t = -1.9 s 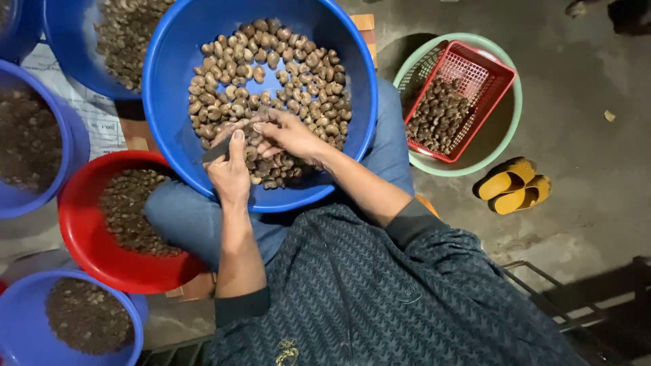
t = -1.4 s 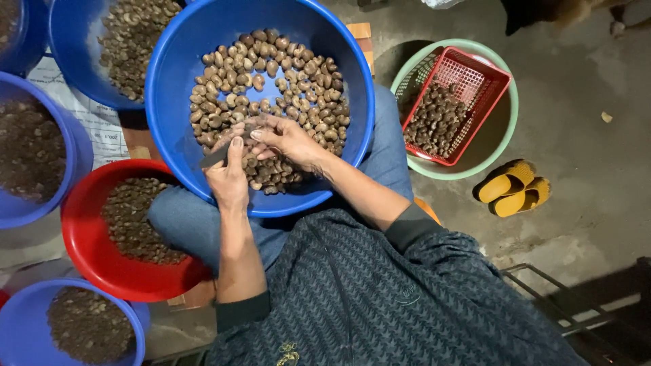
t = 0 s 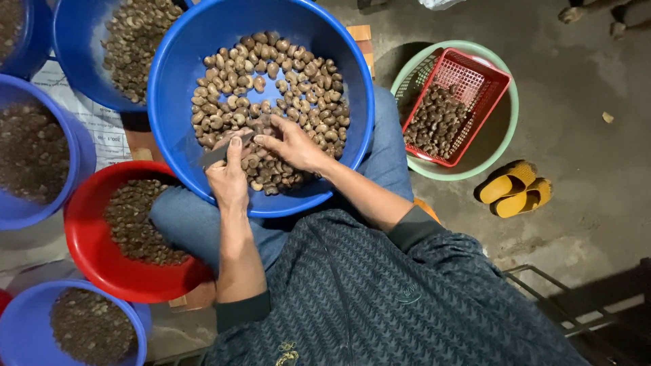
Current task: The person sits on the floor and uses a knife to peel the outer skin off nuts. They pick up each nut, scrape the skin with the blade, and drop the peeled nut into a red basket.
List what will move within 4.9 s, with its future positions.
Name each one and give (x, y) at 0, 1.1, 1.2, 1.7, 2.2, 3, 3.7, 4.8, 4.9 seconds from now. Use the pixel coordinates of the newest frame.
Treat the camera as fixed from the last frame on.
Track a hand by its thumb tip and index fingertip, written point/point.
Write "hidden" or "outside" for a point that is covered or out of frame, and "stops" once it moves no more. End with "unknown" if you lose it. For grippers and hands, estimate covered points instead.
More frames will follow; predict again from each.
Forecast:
small metal knife: (224, 153) (230, 155) (229, 155) (217, 144) (206, 151) (203, 152) (205, 153) (218, 155) (215, 154)
left hand: (238, 134)/(239, 132) (253, 140)/(254, 136) (248, 139)/(254, 136) (226, 135)/(232, 127) (222, 143)/(222, 131) (213, 130)/(241, 136) (214, 127)/(245, 147) (239, 131)/(244, 134) (234, 129)/(243, 132)
right hand: (263, 135)/(261, 127) (269, 148)/(270, 124) (271, 150)/(270, 126) (348, 103)/(352, 85) (394, 85)/(392, 70) (257, 164)/(260, 166) (257, 161)/(258, 160) (259, 133)/(255, 122) (259, 136)/(254, 126)

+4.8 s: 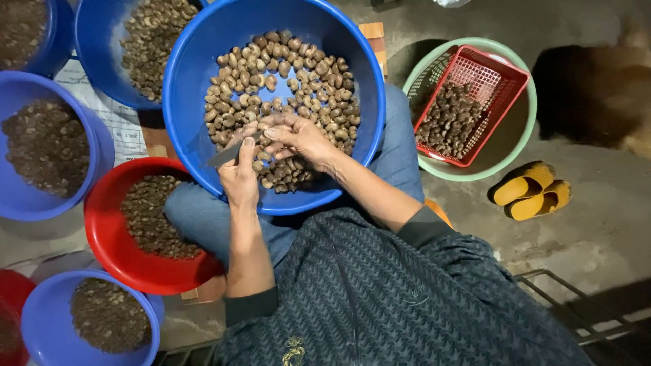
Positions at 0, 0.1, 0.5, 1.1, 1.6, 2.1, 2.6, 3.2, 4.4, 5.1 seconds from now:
small metal knife: (229, 154) (226, 152) (227, 154) (237, 155) (243, 158) (237, 153) (216, 152) (222, 151) (240, 154) (232, 153)
brown cashew nut: (263, 129) (262, 131) (263, 132) (271, 141) (274, 142) hidden hidden hidden hidden hidden
left hand: (250, 130)/(255, 133) (244, 128)/(254, 130) (247, 135)/(251, 126) (257, 147)/(260, 138) (265, 153)/(266, 142) (254, 144)/(258, 135) (231, 143)/(235, 133) (238, 140)/(239, 129) (261, 144)/(263, 135) (253, 143)/(257, 132)
right hand: (269, 132)/(265, 121) (269, 135)/(264, 124) (270, 137)/(267, 124) (279, 150)/(271, 123) (282, 150)/(265, 121) (305, 129)/(305, 106) (469, 83)/(486, 71) (316, 137)/(318, 126) (280, 139)/(273, 120) (278, 144)/(270, 121)

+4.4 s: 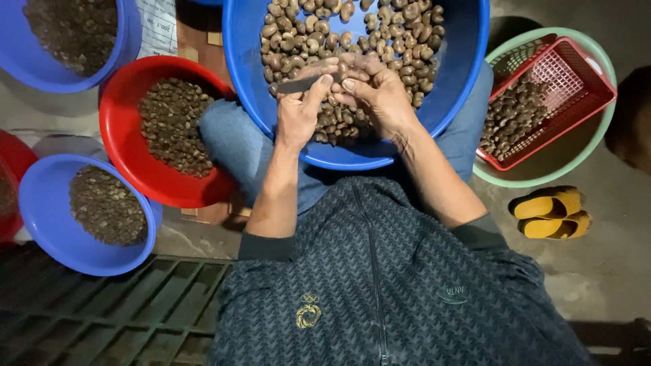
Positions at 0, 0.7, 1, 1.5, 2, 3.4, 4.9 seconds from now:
small metal knife: (302, 84) (294, 81) (292, 79) (293, 80) (298, 86) (278, 80) (290, 84)
left hand: (329, 80)/(334, 71) (320, 76)/(328, 65) (316, 71)/(320, 75) (318, 73)/(319, 77) (326, 82)/(329, 71) (298, 73)/(304, 65) (320, 69)/(325, 64)
right hand: (348, 82)/(344, 56) (343, 86)/(340, 56) (344, 78)/(339, 56) (347, 80)/(340, 65) (343, 94)/(349, 67) (344, 77)/(340, 65) (331, 84)/(337, 58)

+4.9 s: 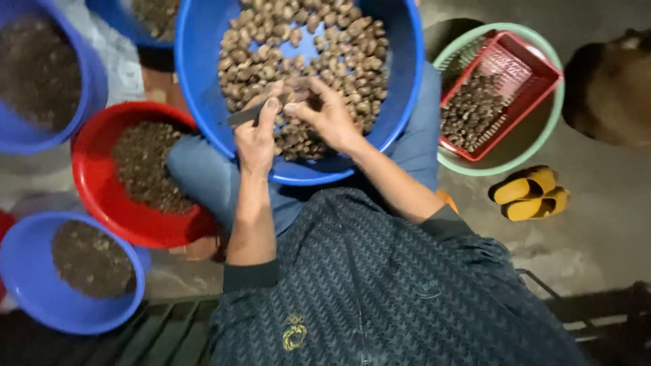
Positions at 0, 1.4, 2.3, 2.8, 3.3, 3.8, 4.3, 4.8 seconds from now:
left hand: (274, 96)/(279, 91) (278, 106)/(284, 99) (265, 103)/(269, 94) (262, 103)/(267, 94) (262, 104)/(266, 97) (261, 106)/(265, 97) (278, 104)/(280, 99) (267, 106)/(271, 99)
right hand: (289, 107)/(291, 83) (299, 110)/(301, 86) (481, 63)/(480, 63) (430, 59)/(429, 48) (303, 119)/(295, 103) (287, 101)/(286, 90) (297, 107)/(296, 85) (294, 121)/(301, 90)

